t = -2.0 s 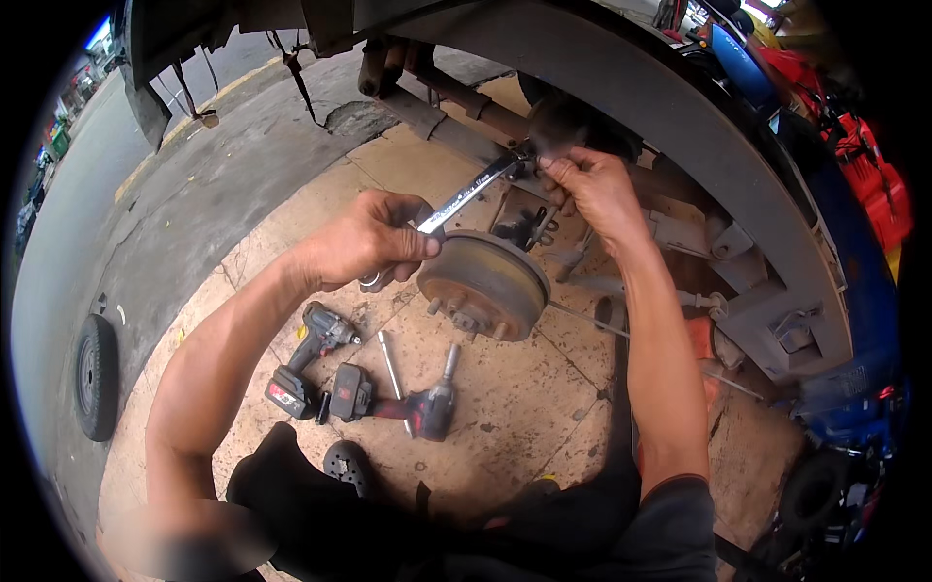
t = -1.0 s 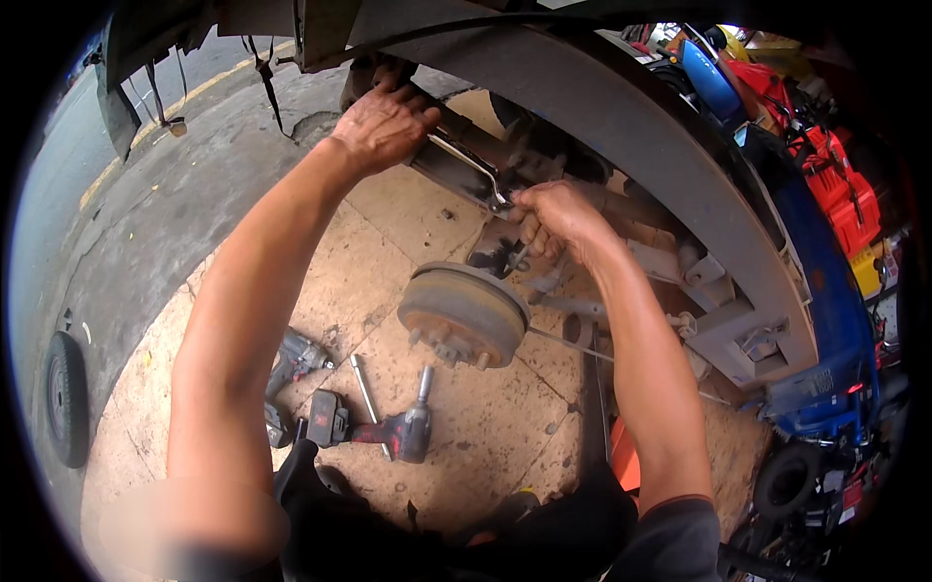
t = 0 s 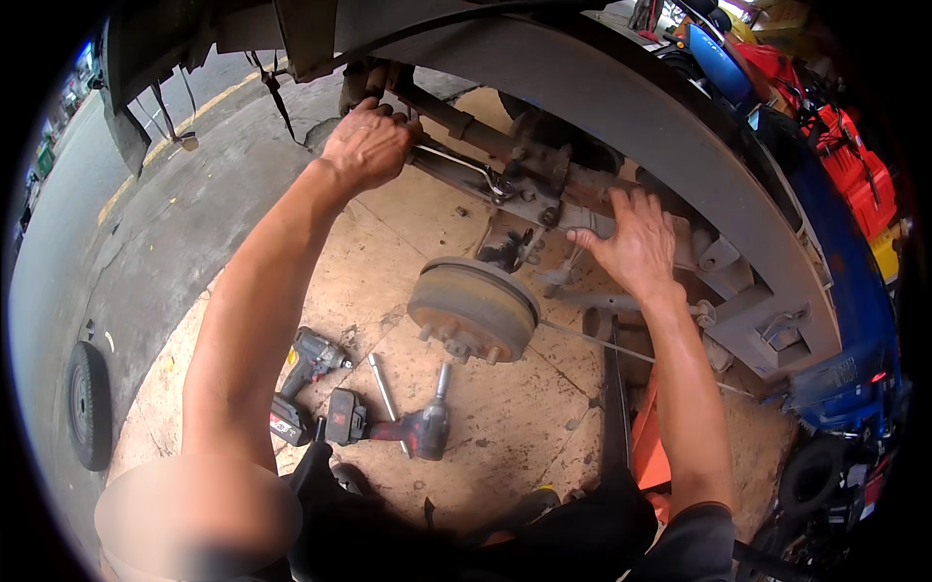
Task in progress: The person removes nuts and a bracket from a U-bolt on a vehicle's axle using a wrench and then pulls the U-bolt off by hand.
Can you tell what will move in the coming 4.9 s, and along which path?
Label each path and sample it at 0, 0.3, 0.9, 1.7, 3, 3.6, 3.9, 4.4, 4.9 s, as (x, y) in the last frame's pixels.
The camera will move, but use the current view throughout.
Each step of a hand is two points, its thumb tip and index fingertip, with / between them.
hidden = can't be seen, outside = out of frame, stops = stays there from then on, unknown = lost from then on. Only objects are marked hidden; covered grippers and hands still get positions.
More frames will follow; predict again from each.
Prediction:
silver offset ring wrench: (433, 151) (419, 154) (423, 210) (542, 252) (414, 258) (368, 215) (410, 166) (432, 145) (435, 134)
dark steel hex nut: (499, 194) (505, 192) (550, 211) (542, 201) (508, 192) stops
left hand: (392, 138)/(401, 136) (381, 144)/(380, 147) (404, 241)/(368, 252) (565, 269)/(570, 278) (403, 276)/(381, 281) (371, 243)/(354, 254) (387, 170)/(376, 167) (402, 131)/(412, 128) (414, 111)/(431, 112)
right hand: (582, 225)/(613, 194) (580, 250)/(606, 220) (574, 249)/(597, 221) (579, 251)/(605, 222) (586, 250)/(614, 209) stops

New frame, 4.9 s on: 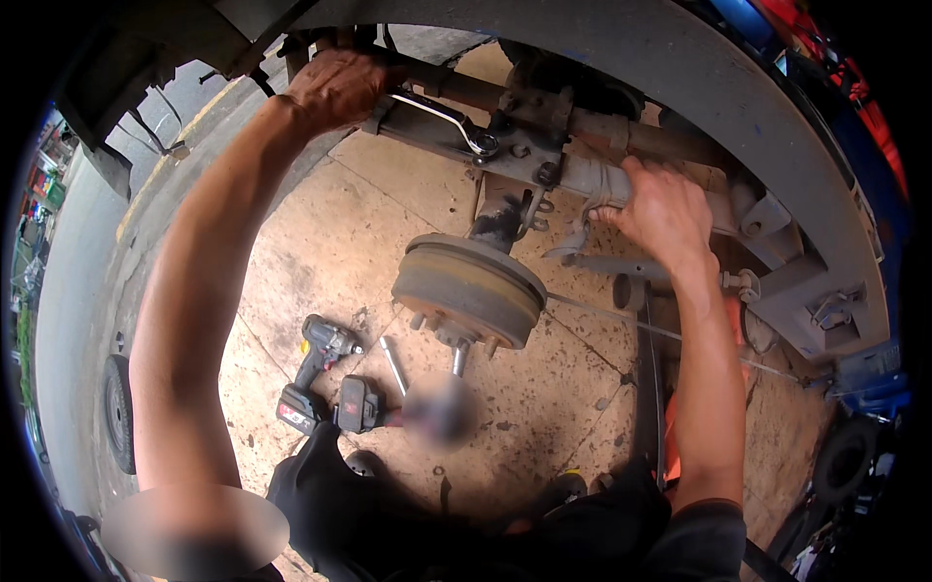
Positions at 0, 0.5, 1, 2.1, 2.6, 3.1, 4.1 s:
silver offset ring wrench: (412, 99) (414, 107) (415, 171) (484, 230) (492, 222) (545, 211) (358, 235)
dark steel hex nut: (485, 145) (494, 156) (509, 174) (476, 162) (480, 154) stops
left hand: (381, 77)/(405, 76) (378, 88)/(384, 86) (384, 209)/(368, 203) (516, 261)/(525, 287) (527, 270)/(525, 282) (586, 223)/(588, 225) (361, 261)/(351, 255)
right hand: (603, 217)/(632, 169) (604, 218)/(633, 171) (600, 210)/(626, 165) (607, 306)/(665, 234) (720, 21)/(727, 56) (702, 12)/(717, 61) (717, 18)/(723, 60)

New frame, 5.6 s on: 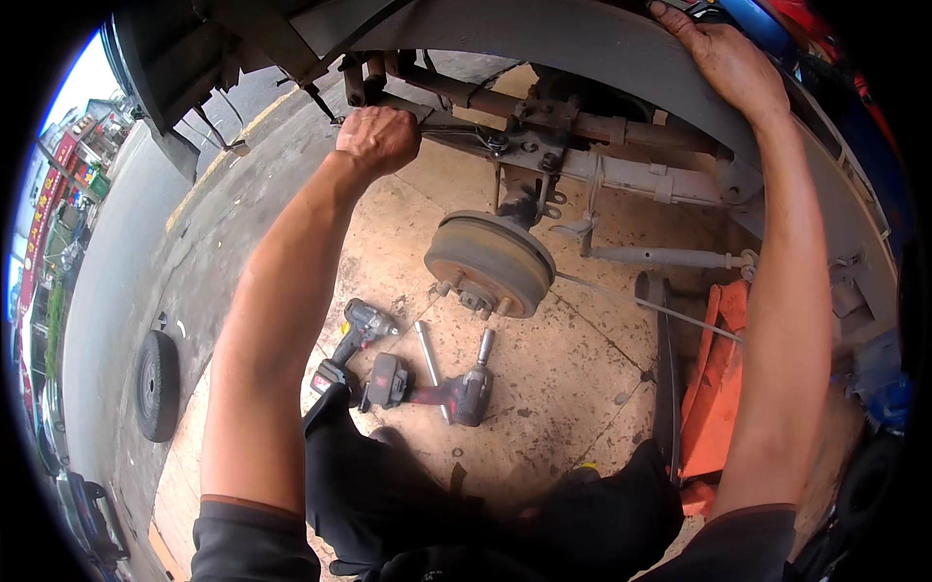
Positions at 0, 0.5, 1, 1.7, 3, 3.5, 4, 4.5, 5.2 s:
silver offset ring wrench: (434, 129) (425, 163) (468, 178) (606, 173) (448, 122) (469, 103) (462, 105) (447, 141) (570, 182)
dark steel hex nut: (497, 144) (496, 139) (514, 143) (511, 145) (511, 145) (511, 145) (510, 147) (521, 140) (503, 140)
left hand: (412, 128)/(406, 136) (407, 188)/(382, 189) (449, 195)/(455, 212) (650, 194)/(645, 200) (414, 113)/(402, 119) (432, 78)/(428, 84) (434, 90)/(424, 91) (408, 158)/(390, 158) (601, 195)/(602, 203)
right hand: (668, 7)/(708, 55) (664, 15)/(714, 64) (660, 35)/(717, 56) (663, 42)/(709, 43) (670, 47)/(725, 47) (673, 49)/(725, 42) (672, 49)/(719, 40) (667, 33)/(714, 56) (661, 40)/(711, 32)

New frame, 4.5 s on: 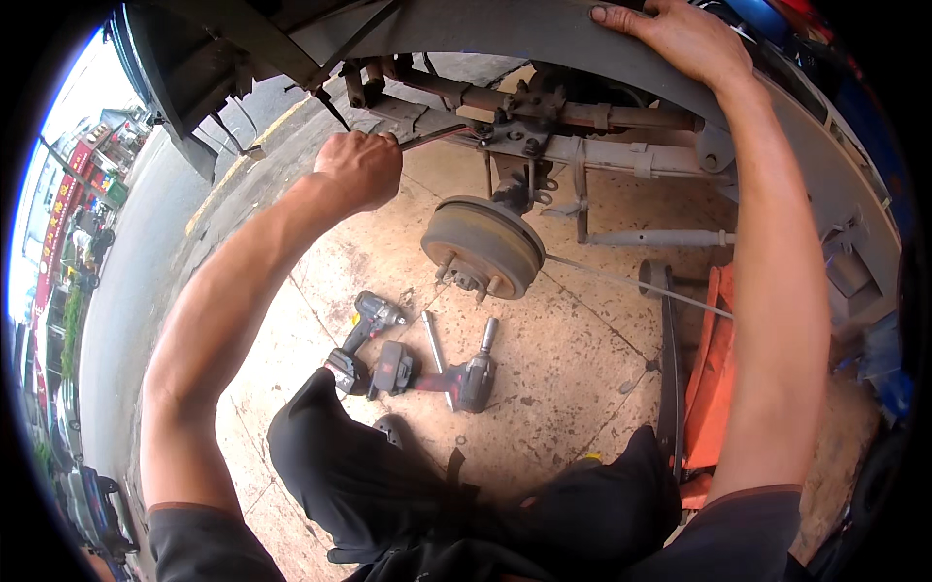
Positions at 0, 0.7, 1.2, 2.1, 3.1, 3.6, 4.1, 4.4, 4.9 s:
silver offset ring wrench: (418, 141) (532, 166) (544, 157) (582, 121) (444, 103) (389, 133) (553, 156) (559, 117) (428, 110)
dark steel hex nut: (482, 132) (470, 136) (494, 144) (535, 148) (523, 148) (478, 137) (478, 137) (495, 142) (503, 149)
left hand: (382, 160)/(367, 161) (562, 175)/(564, 183) (588, 160)/(595, 191) (411, 114)/(419, 113) (416, 115)/(409, 126) (414, 123)/(417, 116) (415, 127)/(406, 122) (460, 137)/(472, 117) (421, 149)/(434, 131)
right hand: (595, 11)/(654, 27) (597, 20)/(656, 7) (605, 163)/(609, 159) (630, 77)/(625, 75) (408, 67)/(422, 74) (329, 160)/(357, 139) (601, 162)/(617, 161) (608, 94)/(608, 94) (404, 96)/(409, 106)

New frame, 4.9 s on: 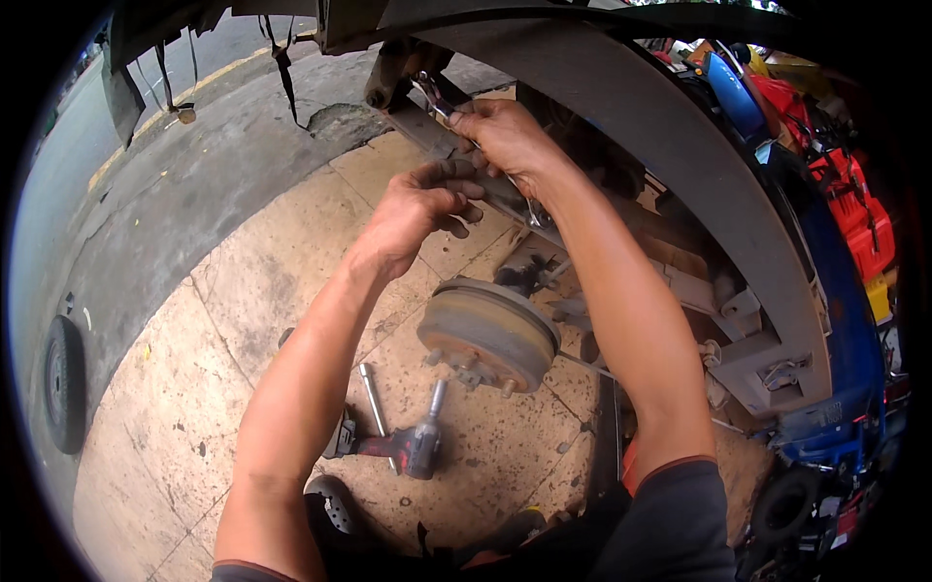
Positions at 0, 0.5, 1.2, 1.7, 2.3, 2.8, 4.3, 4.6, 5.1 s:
silver offset ring wrench: (478, 145) (482, 131) (347, 376) (316, 358) (391, 221) (304, 326) (307, 399) stops
left hand: (464, 199)/(477, 177) (516, 233)/(530, 214) (345, 418)/(347, 404) (318, 320)/(341, 335) (394, 229)/(378, 232) (323, 331)/(316, 335) (323, 400)/(323, 402) (325, 403)/(325, 404) (326, 407)/(326, 407)
right hand: (455, 116)/(454, 129) (458, 97)/(453, 114) (336, 357)/(333, 355) (357, 420)/(336, 401) (519, 215)/(534, 200) (520, 212)/(543, 197) (532, 214)/(542, 191) (542, 221)/(545, 199) (547, 221)/(544, 199)

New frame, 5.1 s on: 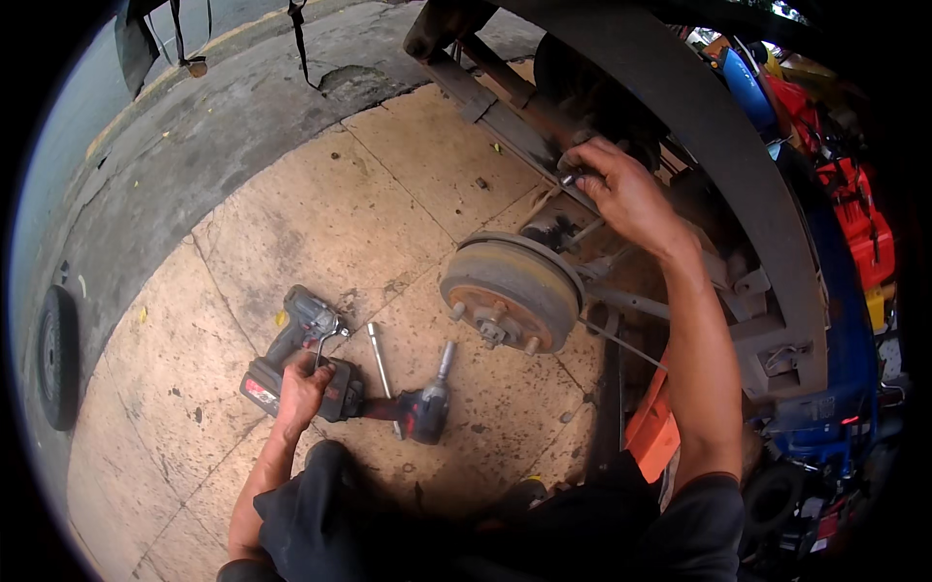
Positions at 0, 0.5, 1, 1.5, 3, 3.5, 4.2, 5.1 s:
silver offset ring wrench: (316, 362) (321, 367) (262, 331) (226, 301) (223, 299) (367, 205) (548, 155) (526, 152)
dark steel hex nut: (571, 176) (571, 173) (358, 230) (366, 209) (333, 247) stops
left hand: (332, 368)/(332, 368) (337, 373)/(334, 377) (275, 331)/(272, 335) (235, 294)/(229, 292) (227, 296)/(225, 292) (367, 210)/(377, 193) (535, 151)/(552, 147) (493, 135)/(474, 134)
right hand: (575, 183)/(572, 162) (576, 176)/(577, 160) (360, 236)/(370, 223) (362, 216)/(370, 214) (351, 342)/(358, 318) (503, 278)/(510, 260) (607, 220)/(616, 197) (794, 172)/(795, 177)

